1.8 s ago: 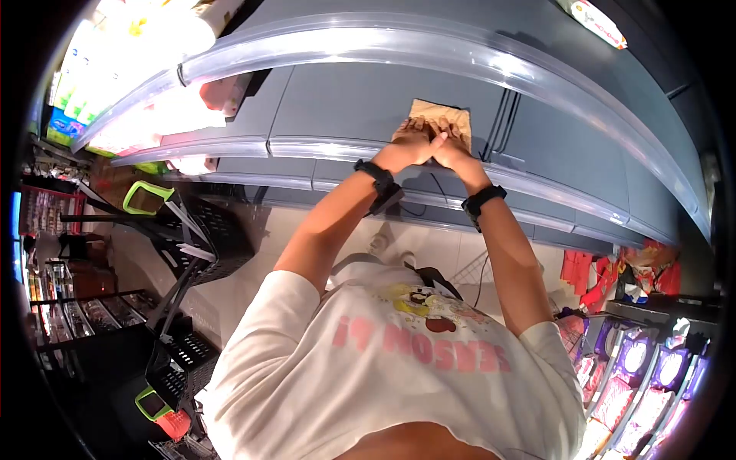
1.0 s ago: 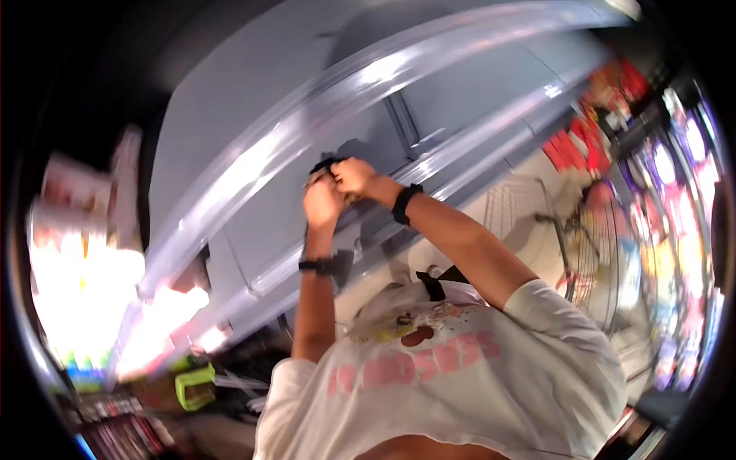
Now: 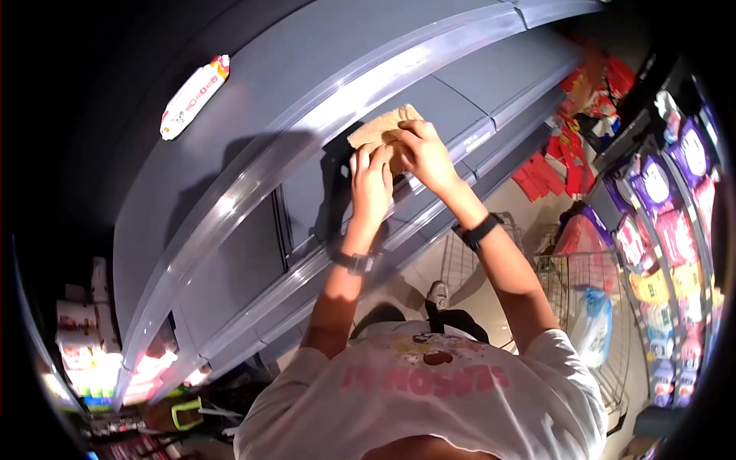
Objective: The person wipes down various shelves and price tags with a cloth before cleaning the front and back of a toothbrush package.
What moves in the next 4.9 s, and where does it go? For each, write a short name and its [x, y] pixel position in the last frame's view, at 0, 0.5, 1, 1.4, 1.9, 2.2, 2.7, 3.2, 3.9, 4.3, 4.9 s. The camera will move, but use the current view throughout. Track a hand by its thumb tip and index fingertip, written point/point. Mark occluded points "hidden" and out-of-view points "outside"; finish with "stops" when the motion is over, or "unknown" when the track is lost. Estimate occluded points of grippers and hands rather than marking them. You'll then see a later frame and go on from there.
tan cleaning cloth: [386, 132] [395, 145] [454, 106] [491, 86] [480, 97] [484, 86] [519, 64] [489, 80] [545, 56] [531, 56] [524, 58]
left hand: [388, 166]/[385, 150] [392, 165]/[382, 152] [455, 118]/[435, 109] [498, 101]/[484, 92] [467, 111]/[460, 103] [487, 92]/[472, 87] [533, 74]/[521, 69] [510, 84]/[496, 85] [555, 66]/[540, 60] [538, 69]/[533, 64] [532, 65]/[525, 58]
right hand: [404, 150]/[397, 136] [393, 168]/[387, 151] [450, 123]/[442, 109] [497, 104]/[490, 92] [466, 105]/[458, 99] [477, 100]/[475, 97] [524, 79]/[513, 68] [494, 95]/[485, 93] [550, 64]/[543, 60] [537, 65]/[530, 59] [530, 63]/[523, 58]

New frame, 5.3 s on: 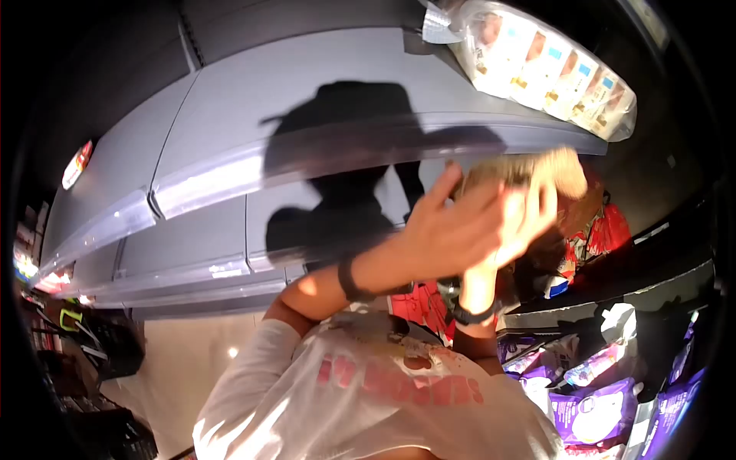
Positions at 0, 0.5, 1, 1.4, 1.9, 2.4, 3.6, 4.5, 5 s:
tan cleaning cloth: [523, 178] [291, 138] [249, 131] [268, 150] [239, 139] [216, 90] [58, 246] [281, 405] [292, 421]
wire shopping cart with a plastic bag: [326, 457] [326, 457] [326, 457] [326, 457] [326, 457] [326, 457] [326, 457] outside outside
left hand: [489, 223]/[501, 213] [315, 194]/[284, 149] [280, 194]/[267, 129] [260, 136]/[266, 134] [250, 131]/[266, 108] [205, 104]/[204, 104] [61, 274]/[61, 265] [353, 418]/[353, 424] [355, 422]/[354, 426]
right hand: [493, 191]/[518, 169] [307, 196]/[302, 159] [286, 212]/[274, 137] [246, 155]/[271, 112] [256, 134]/[266, 106] [216, 99]/[210, 96] [59, 224]/[45, 237] [282, 410]/[281, 410] [292, 424]/[290, 425]

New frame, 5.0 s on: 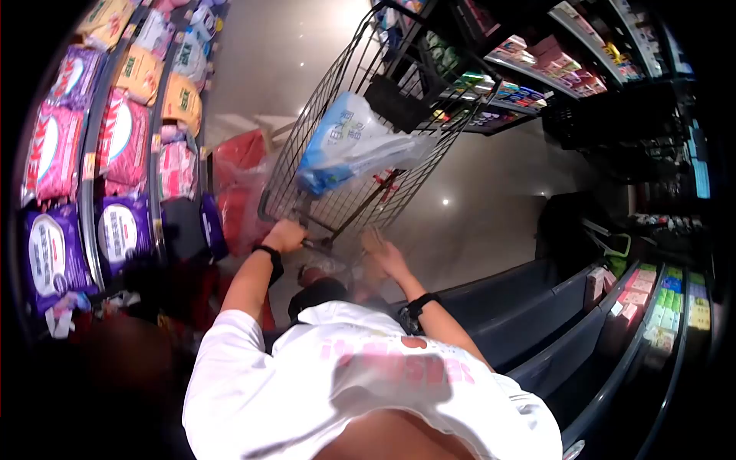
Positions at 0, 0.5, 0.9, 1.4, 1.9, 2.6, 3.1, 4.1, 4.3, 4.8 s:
tan cleaning cloth: [373, 251] [389, 247] [255, 238] [267, 233] [338, 236] [299, 130] [341, 105] [352, 1] outside outside
wire shopping cart with a plastic bag: [366, 138] [361, 160] [319, 164] [323, 165] [387, 196] [431, 150] [472, 164] [497, 95] stops
left hand: [300, 244]/[303, 234] [288, 265]/[300, 249] [219, 250]/[218, 241] [209, 272]/[210, 264] [256, 237]/[264, 222] [291, 135]/[286, 119] [330, 108]/[327, 92] [353, 4]/[357, 3] outside outside
right hand: [373, 251]/[377, 240] [389, 249]/[386, 237] [265, 245]/[259, 229] [274, 241]/[278, 232] [338, 244]/[347, 239] [346, 113]/[353, 83] [369, 123]/[376, 125] [351, 6]/outside outside outside

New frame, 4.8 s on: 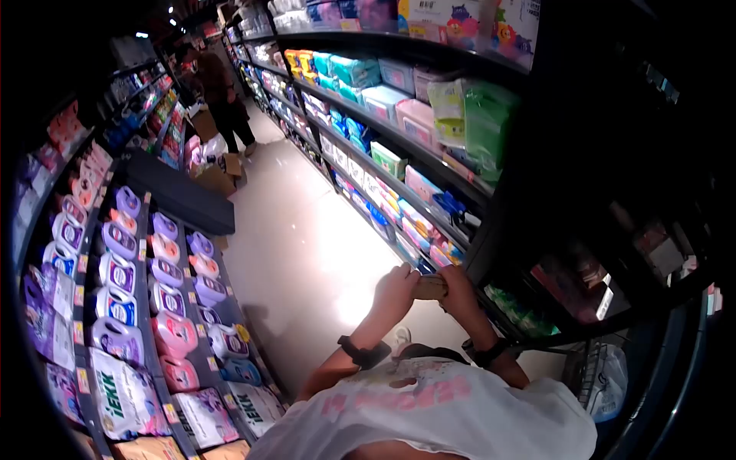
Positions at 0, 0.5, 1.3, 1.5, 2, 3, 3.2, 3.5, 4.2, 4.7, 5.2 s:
tan cleaning cloth: [429, 287] [534, 211] [545, 224] [555, 232] [610, 315] [555, 427] [546, 440] [540, 450] outside outside [570, 438]
wire shopping cart with a plastic bag: [598, 379] [598, 379] [598, 379] [598, 379] [598, 379] [604, 415] [601, 426] [593, 444] outside outside outside
left hand: [410, 283]/[415, 277] [516, 223]/[523, 214] [531, 243]/[555, 219] [538, 255]/[566, 231] [594, 330]/[618, 316] [556, 421]/[566, 427] [550, 430]/[561, 437] [545, 439]/[552, 452] outside outside [577, 433]/[571, 443]
right hand: [441, 281]/[441, 272] [543, 218]/[560, 206] [554, 229]/[566, 234] [561, 241]/[572, 240] [608, 327]/[622, 318] [551, 442]/[559, 436] [540, 453]/[552, 446] outside/[542, 458] outside outside [557, 442]/[557, 441]

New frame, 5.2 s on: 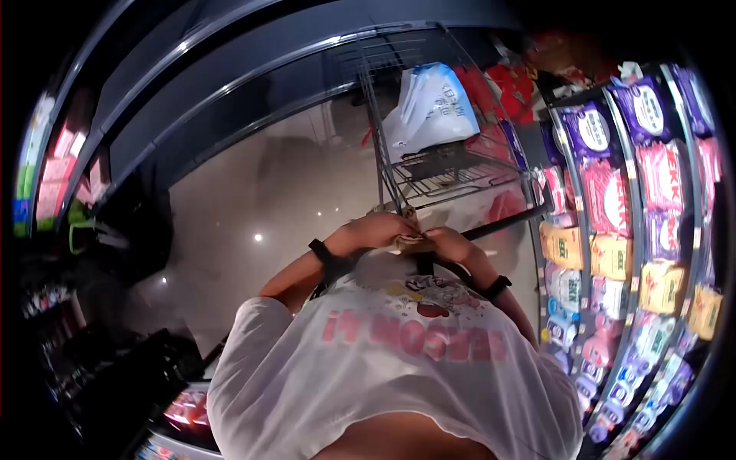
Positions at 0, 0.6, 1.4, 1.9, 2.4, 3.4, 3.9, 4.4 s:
tan cleaning cloth: [408, 235] [400, 227] [404, 240] [438, 228] [444, 247] [334, 176] [330, 147] [253, 136]
wire shopping cart with a plastic bag: [443, 127] [423, 125] [446, 135] [432, 154] [422, 140] [367, 103] [349, 88] [338, 57]
left hand: [401, 240]/[415, 232] [397, 234]/[408, 224] [392, 235]/[397, 229] [421, 234]/[434, 214] [434, 245]/[432, 233] [334, 187]/[322, 162] [327, 152]/[321, 134] [233, 149]/[229, 126]
right hand: [428, 245]/[423, 241] [421, 237]/[421, 232] [420, 251]/[415, 235] [463, 214]/[439, 206] [459, 250]/[450, 239] [360, 165]/[327, 159] [351, 138]/[326, 132] [279, 125]/[249, 126]

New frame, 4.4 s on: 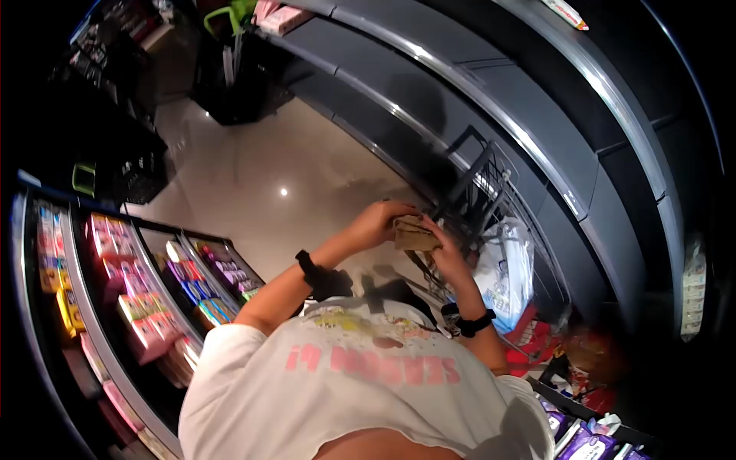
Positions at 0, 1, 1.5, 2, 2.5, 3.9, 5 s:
tan cleaning cloth: [415, 233] [380, 60] [405, 64] [411, 45] [383, 27] [415, 33] [365, 15]
left hand: [397, 224]/[418, 210] [365, 56]/[384, 48] [392, 62]/[412, 61] [391, 47]/[407, 39] [371, 25]/[381, 20] [401, 35]/[406, 35] [360, 18]/[366, 14]
right hand: [432, 249]/[420, 218] [391, 74]/[388, 57] [405, 75]/[413, 63] [407, 60]/[414, 43] [393, 32]/[394, 32] [406, 34]/[411, 42] [364, 18]/[368, 23]

